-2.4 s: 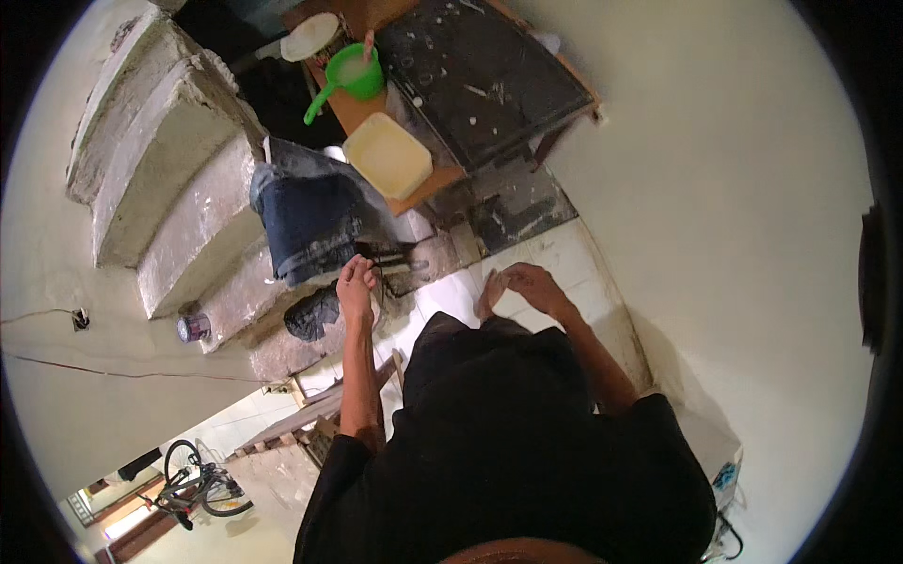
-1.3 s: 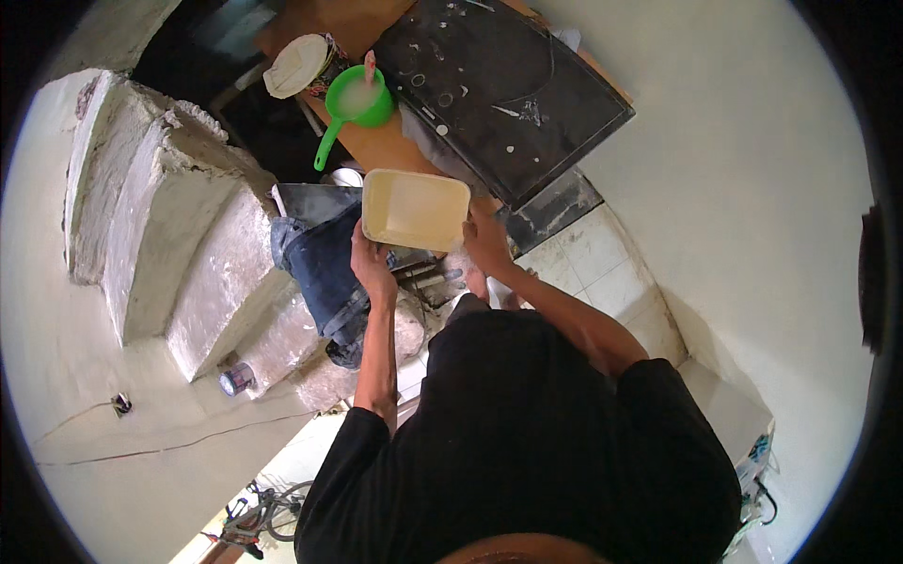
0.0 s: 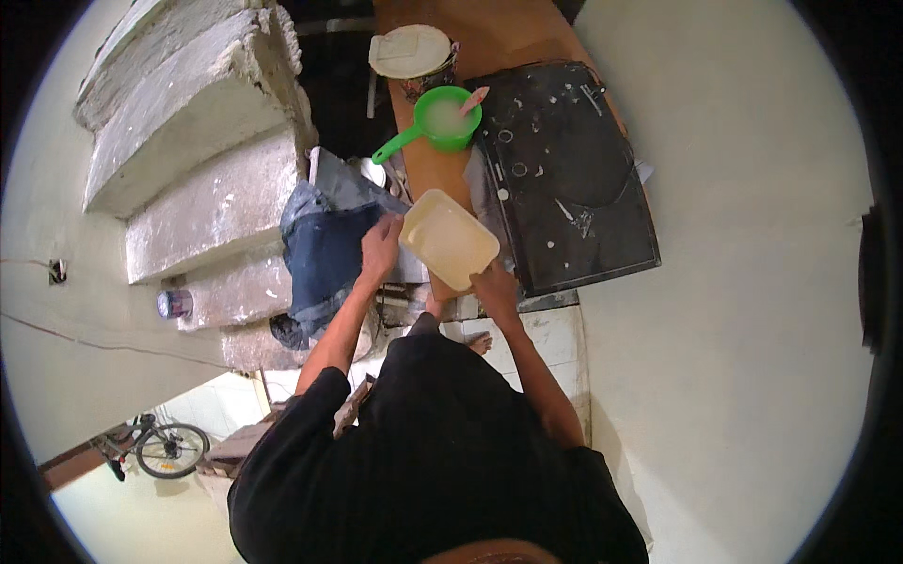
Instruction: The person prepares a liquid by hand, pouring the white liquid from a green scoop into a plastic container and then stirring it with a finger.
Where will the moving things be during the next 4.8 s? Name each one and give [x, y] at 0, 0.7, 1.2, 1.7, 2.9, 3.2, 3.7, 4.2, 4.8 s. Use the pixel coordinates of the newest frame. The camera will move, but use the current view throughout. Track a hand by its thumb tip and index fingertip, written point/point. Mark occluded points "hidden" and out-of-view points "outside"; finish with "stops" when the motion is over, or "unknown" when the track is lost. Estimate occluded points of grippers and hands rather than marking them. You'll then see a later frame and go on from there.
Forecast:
green plastic scoop with handle: [443, 121] [435, 122] [426, 134] [420, 130] [424, 143] [424, 145] [429, 149] [409, 152] [393, 168]
pink-handled paintbrush: [470, 104] [470, 104] [470, 104] [453, 113] [466, 106] [462, 113] [452, 110] [490, 122] [490, 228]
left hand: [402, 222]/[396, 215] [412, 143]/[409, 160] [397, 155]/[393, 171] [381, 158]/[374, 175] [391, 175]/[386, 192] [391, 179]/[383, 197] [397, 180]/[394, 196] [379, 189]/[371, 204] [356, 201]/[339, 216]
right hand: [475, 274]/[483, 259] [466, 279]/[475, 264] [466, 276]/[478, 263] [463, 133]/[493, 119] [488, 89]/[504, 83] [471, 101]/[486, 92] [445, 104]/[455, 96] [521, 112]/[531, 110] [528, 229]/[530, 229]

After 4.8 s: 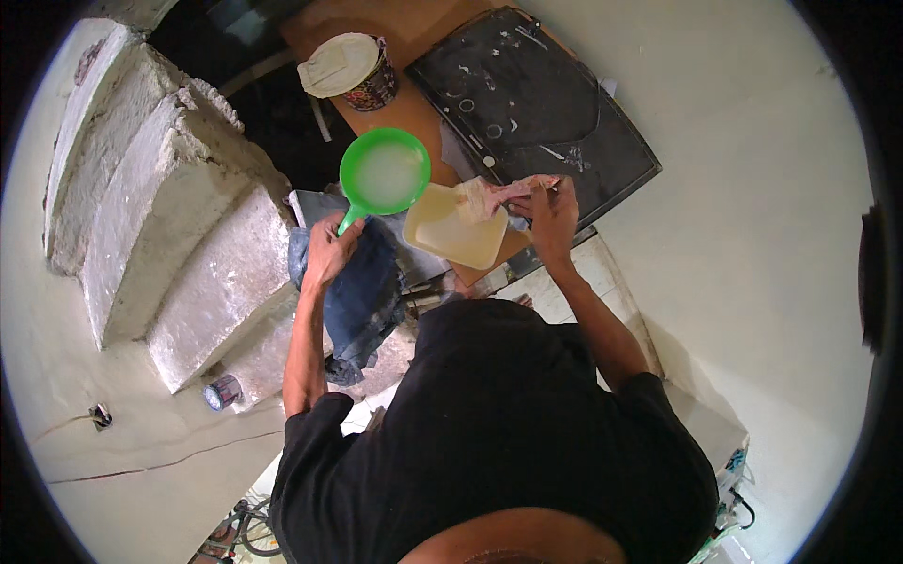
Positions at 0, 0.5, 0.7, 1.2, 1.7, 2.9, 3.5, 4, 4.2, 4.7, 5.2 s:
green plastic scoop with handle: [384, 175] [386, 177] [390, 178] [396, 183] [404, 184] [395, 134] [401, 125] stops
pink-handled paintbrush: [499, 195] [499, 212] [497, 216] [503, 212] [505, 213] [509, 220] [492, 213] [454, 205] [439, 204] [439, 212] [457, 242]
left hand: [361, 220]/[351, 241] [360, 224]/[348, 242] [362, 224]/[347, 242] [367, 227]/[349, 240] [373, 227]/[355, 234] [380, 164]/[384, 183] [397, 154]/[405, 163] [398, 223]/[418, 225] [406, 218]/[425, 224] [412, 234]/[425, 233] [412, 236]/[431, 235]
right hand: [536, 183]/[538, 182] [524, 200]/[528, 201] [524, 203]/[531, 205] [531, 204]/[537, 205] [532, 206]/[539, 207] [534, 217]/[540, 217] [503, 217]/[512, 204] [456, 212]/[457, 199] [443, 215]/[439, 201] [441, 216]/[442, 209] [461, 245]/[459, 240]

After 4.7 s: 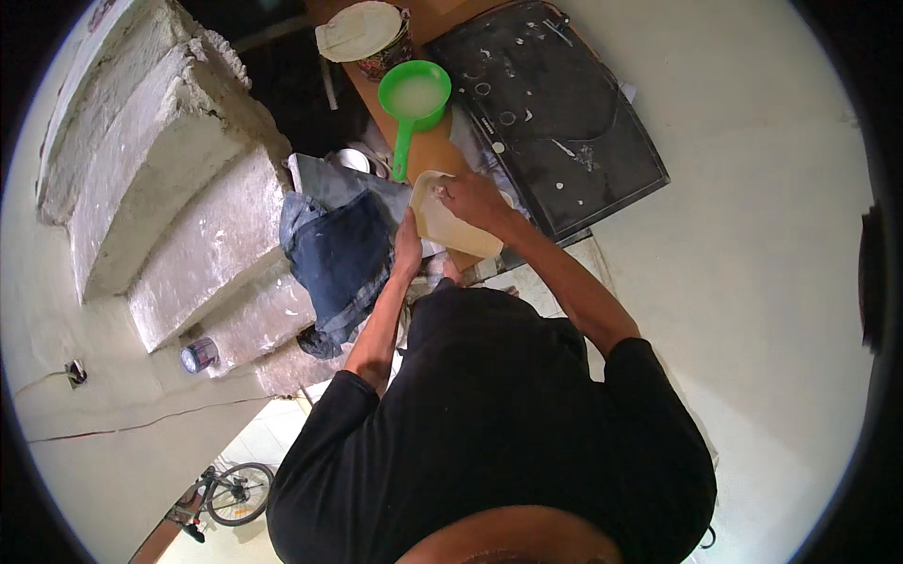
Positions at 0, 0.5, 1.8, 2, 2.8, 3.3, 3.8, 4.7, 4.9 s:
cream rectangular plastic container: [450, 220] [458, 213] [459, 225] [462, 227] [463, 226] [463, 223] [471, 217] [466, 226] [468, 228]
pink-handled paintbrush: [440, 190] [456, 223] [458, 213] [470, 209] [484, 227] [457, 212] [433, 222] [469, 222] [472, 206]
left hand: [409, 209]/[422, 211] [409, 211]/[428, 213] [404, 232]/[432, 230] [406, 232]/[434, 232] [407, 233]/[433, 232] [405, 233]/[426, 228] stops
right hand: [442, 194]/[444, 187] [459, 227]/[457, 221] [457, 217]/[464, 216] [471, 212]/[478, 213] [482, 231]/[490, 231] [458, 216]/[464, 217] [434, 236]/[432, 228] [475, 233]/[472, 221] [472, 223]/[470, 210]

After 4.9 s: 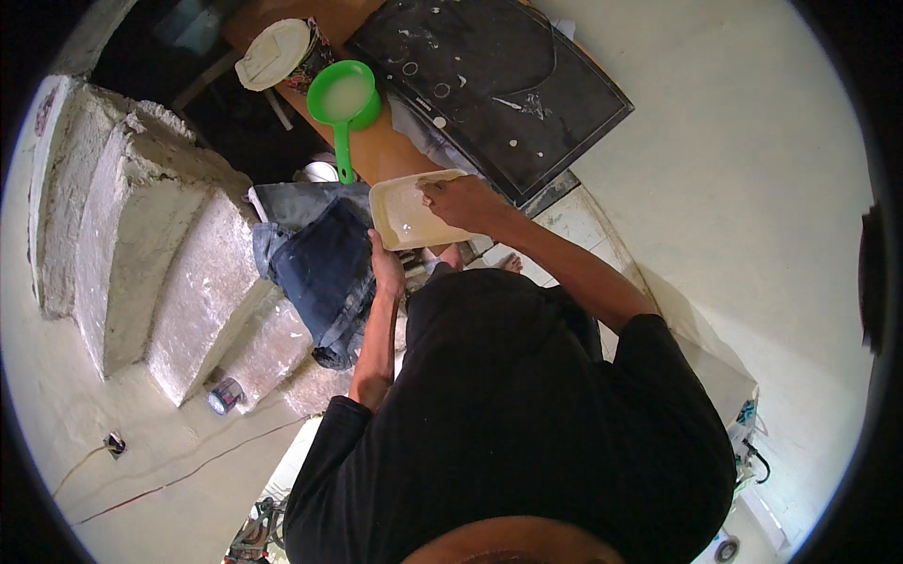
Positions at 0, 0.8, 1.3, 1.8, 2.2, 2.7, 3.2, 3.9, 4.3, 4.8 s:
pink-handled paintbrush: [425, 189] [424, 207] [430, 191] [425, 193] [412, 203] [396, 218] [410, 230] [428, 200] [452, 195] [458, 215]
right hand: [428, 206]/[424, 193] [423, 208]/[436, 209] [438, 187]/[443, 184] [437, 213]/[425, 192] [431, 226]/[414, 205] [406, 236]/[393, 223] [439, 258]/[418, 245] [437, 209]/[428, 196] [456, 207]/[447, 190] [461, 217]/[470, 213]

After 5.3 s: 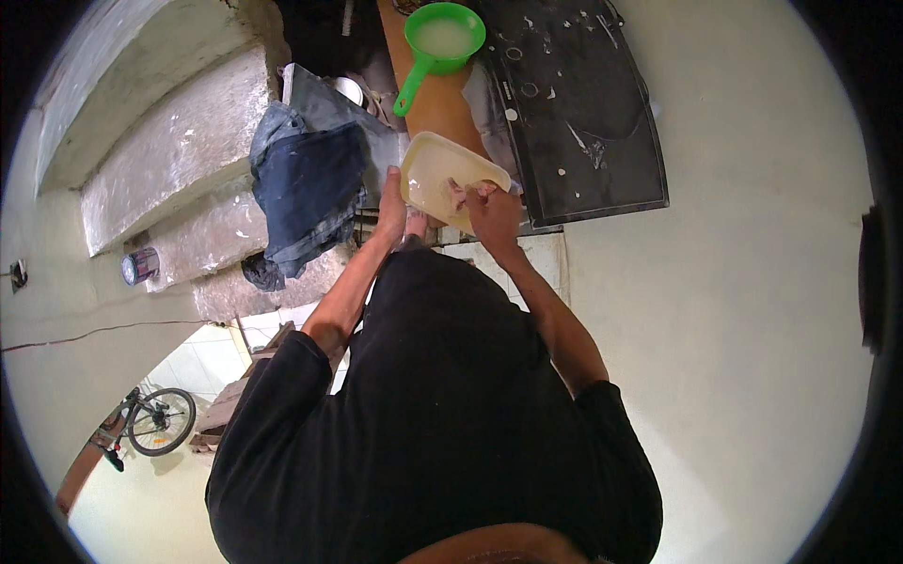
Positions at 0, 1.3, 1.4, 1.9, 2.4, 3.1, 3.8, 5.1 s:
pink-handled paintbrush: [463, 192] [419, 178] [414, 189] [443, 208] [442, 169] [476, 184] [443, 181] [423, 199]
right hand: [470, 190]/[475, 197] [422, 189]/[416, 174] [422, 202]/[416, 191] [451, 219]/[442, 207] [447, 178]/[443, 171] [473, 194]/[476, 187] [441, 179]/[450, 185] [431, 213]/[426, 204]

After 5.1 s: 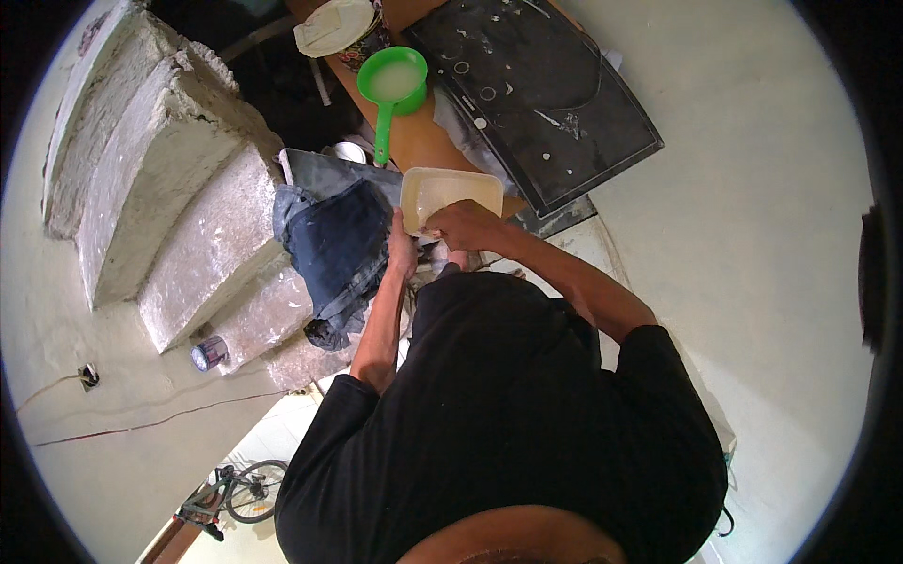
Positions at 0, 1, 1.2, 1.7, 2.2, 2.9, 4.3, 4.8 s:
pink-handled paintbrush: [429, 228] [446, 188] [455, 187] [475, 209] [439, 202] [463, 193] [454, 219] [437, 181]
right hand: [441, 238]/[434, 231] [454, 195]/[442, 187] [460, 195]/[452, 187] [477, 216]/[483, 211] [440, 203]/[449, 208] [464, 197]/[471, 194] [453, 223]/[461, 220] [436, 183]/[445, 184]

